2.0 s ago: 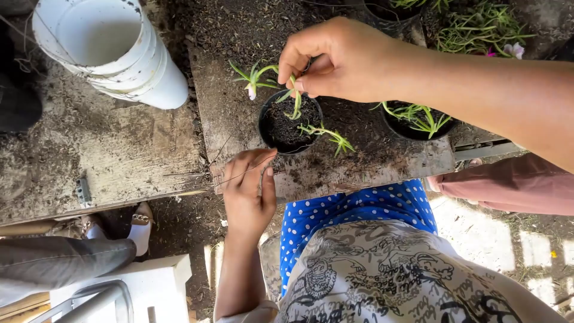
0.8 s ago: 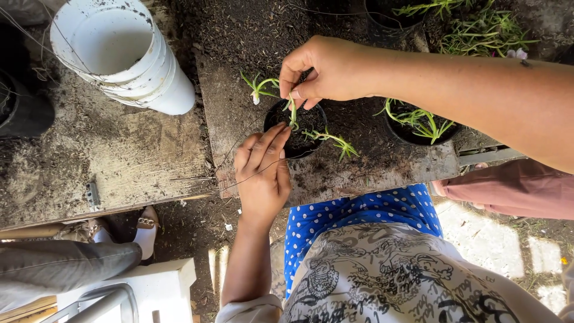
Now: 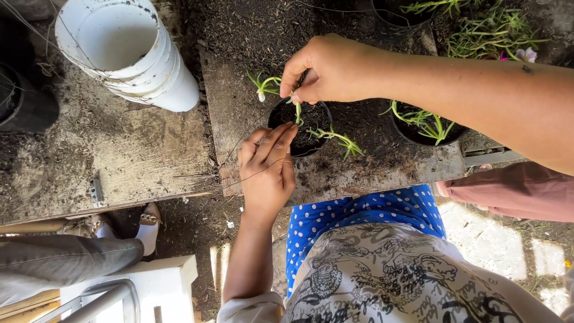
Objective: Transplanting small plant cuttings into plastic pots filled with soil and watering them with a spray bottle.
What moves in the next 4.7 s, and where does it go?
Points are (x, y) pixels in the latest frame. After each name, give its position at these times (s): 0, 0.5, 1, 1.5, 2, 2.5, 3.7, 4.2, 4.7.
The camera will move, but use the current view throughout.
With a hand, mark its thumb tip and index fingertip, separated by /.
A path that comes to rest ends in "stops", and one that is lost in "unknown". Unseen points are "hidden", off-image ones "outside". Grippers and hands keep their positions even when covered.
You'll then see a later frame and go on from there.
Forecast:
green cutting with pale flower bud: (274, 86) (271, 87) (267, 90) (266, 93) (268, 95) (268, 96) (265, 102) stops
left hand: (284, 146)/(294, 126) (296, 146)/(294, 125) (293, 146)/(290, 125) (294, 147)/(290, 125) (294, 145)/(287, 121) (298, 145)/(291, 121) (301, 144)/(292, 121) (294, 144)/(290, 126) (295, 143)/(291, 123)
right hand: (296, 99)/(283, 96) (292, 105)/(279, 98) (289, 105)/(277, 100) (291, 107)/(278, 104) (292, 105)/(281, 104) (293, 101)/(283, 104) (290, 109)/(281, 110) stops

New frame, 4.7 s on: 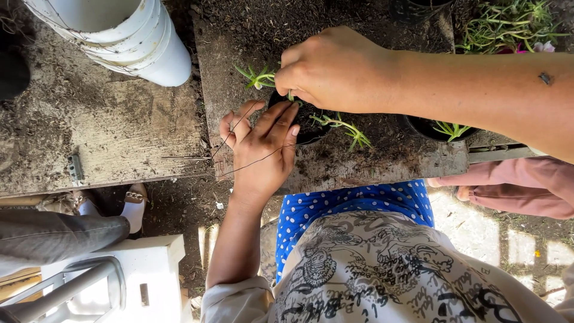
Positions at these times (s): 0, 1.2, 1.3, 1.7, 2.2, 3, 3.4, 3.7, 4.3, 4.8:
small black plastic pot with wire hanger: (304, 118) (304, 118) (304, 118) (304, 118) (304, 118) (304, 118) (304, 110) (323, 121) (334, 126) (334, 126)
green cutting with pale flower bud: (265, 80) (269, 84) (269, 83) (269, 80) (267, 80) (306, 89) (306, 89) (306, 89) (306, 89) (332, 93)
green leafy cutting: (343, 127) (343, 127) (343, 127) (343, 127) (343, 127) (343, 127) (343, 127) (343, 127) (343, 127) (382, 117)
left hand: (297, 126)/(294, 103) (298, 124)/(296, 104) (299, 124)/(295, 105) (300, 134)/(296, 111) (302, 137)/(291, 116) (270, 152)/(265, 132) (315, 148)/(255, 102) (347, 157)/(290, 110) (278, 119)/(267, 86) (309, 83)/(314, 72)
right hand: (293, 88)/(285, 91) (301, 91)/(306, 102) (302, 93)/(308, 102) (296, 91)/(286, 94) (294, 93)/(285, 95) (540, 157)/(527, 150) (471, 175)/(469, 172) (482, 182)/(480, 179) (419, 202)/(408, 162) (401, 161)/(383, 117)

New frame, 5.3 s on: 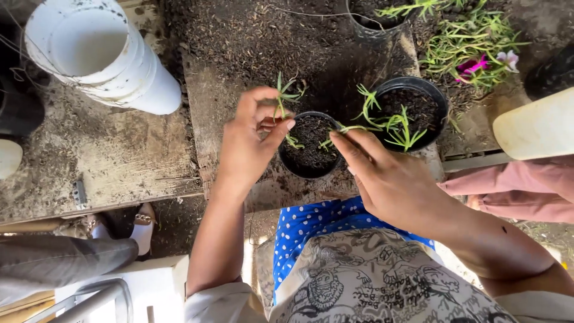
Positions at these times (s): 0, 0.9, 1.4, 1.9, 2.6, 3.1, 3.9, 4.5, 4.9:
small black plastic pot with wire hanger: (310, 144) (310, 144) (310, 144) (310, 144) (310, 144) (310, 144) (310, 144) (305, 147) (244, 120)
green cutting with pale flower bud: (283, 108) (305, 117) (313, 131) (304, 125) (305, 126) (308, 121) (225, 97) stops
green leafy cutting: (343, 132) (338, 124) (322, 126) (320, 131) (318, 135) (313, 125) (237, 101) stops
left hand: (290, 122)/(278, 96) (298, 141)/(299, 119) (304, 145)/(295, 131) (304, 146)/(288, 138) (302, 148)/(292, 142) (304, 132)/(297, 113) (309, 189)/(253, 137) (325, 170)/(248, 131) (270, 139)/(187, 112)
right hand: (358, 175)/(333, 134) (346, 174)/(323, 145) (345, 170)/(318, 145) (358, 172)/(314, 138) (346, 168)/(324, 143) (351, 176)/(319, 142) (481, 166)/(472, 176) (461, 155)/(456, 157) (459, 154)/(450, 156)

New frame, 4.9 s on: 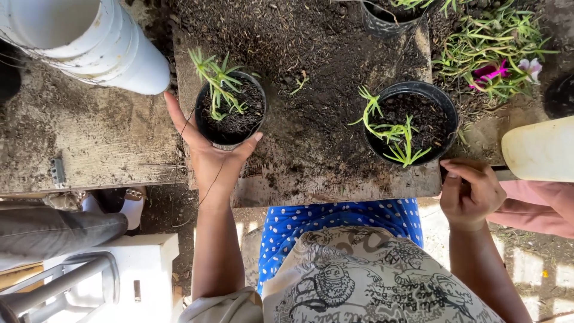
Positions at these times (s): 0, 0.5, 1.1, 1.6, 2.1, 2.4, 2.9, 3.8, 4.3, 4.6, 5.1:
bunch of green cuttings: (392, 133) (392, 133) (392, 133) (392, 133) (392, 133) (388, 140) (410, 127) (419, 113) (418, 111) (415, 110) (395, 113)
left hand: (258, 133)/(164, 97) (256, 136)/(173, 98) (241, 261)/(223, 198) (315, 206)/(320, 190) (353, 156)/(345, 119) (370, 139)/(366, 135) (392, 113)/(382, 111) (408, 116)/(406, 102) (402, 112)/(405, 99) (399, 109)/(396, 107) (354, 74)/(358, 35)
right hand: (459, 166)/(449, 168) (459, 164)/(455, 165) (453, 107)/(452, 75) (461, 133)/(454, 126) (460, 111)/(457, 106) (455, 112)/(455, 108) (461, 99)/(476, 60) (423, 104)/(421, 94) (424, 106)/(418, 94) (422, 103)/(417, 95) (412, 108)/(414, 92)

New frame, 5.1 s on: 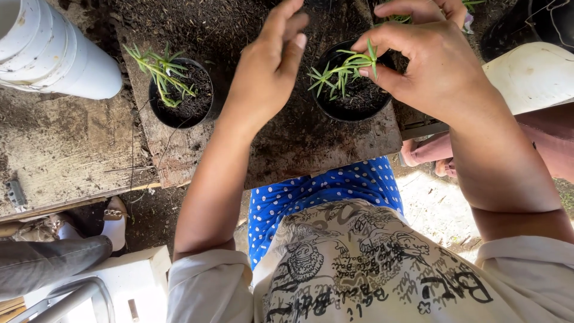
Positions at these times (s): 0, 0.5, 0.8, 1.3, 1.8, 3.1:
black plastic pot with wire hanger: (353, 81) (353, 81) (353, 81) (353, 81) (353, 87) (295, 99)
bunch of green cuttings: (345, 70) (343, 70) (343, 88) stops
left hand: (301, 39)/outside (315, 43)/(314, 4) (318, 50)/(317, 8) (318, 76)/(323, 52) (347, 136)/(284, 33) (323, 137)/(209, 78)
right hand: (364, 68)/(362, 50) (364, 57)/(378, 50) (424, 39)/(432, 17) (398, 80)/(410, 45) (373, 41)/(340, 51) (314, 22)/(321, 68)

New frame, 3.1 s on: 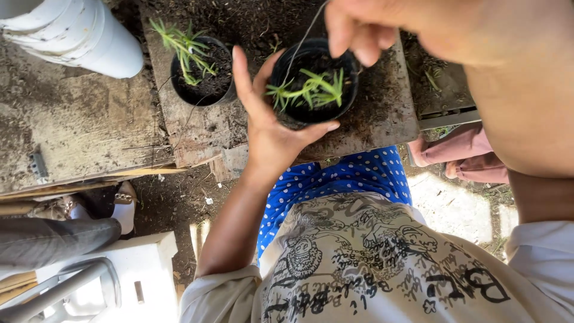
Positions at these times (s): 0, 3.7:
black plastic pot with wire hanger: (313, 82) (264, 89)
left hand: (338, 121)/(232, 55) (393, 104)/(326, 28)

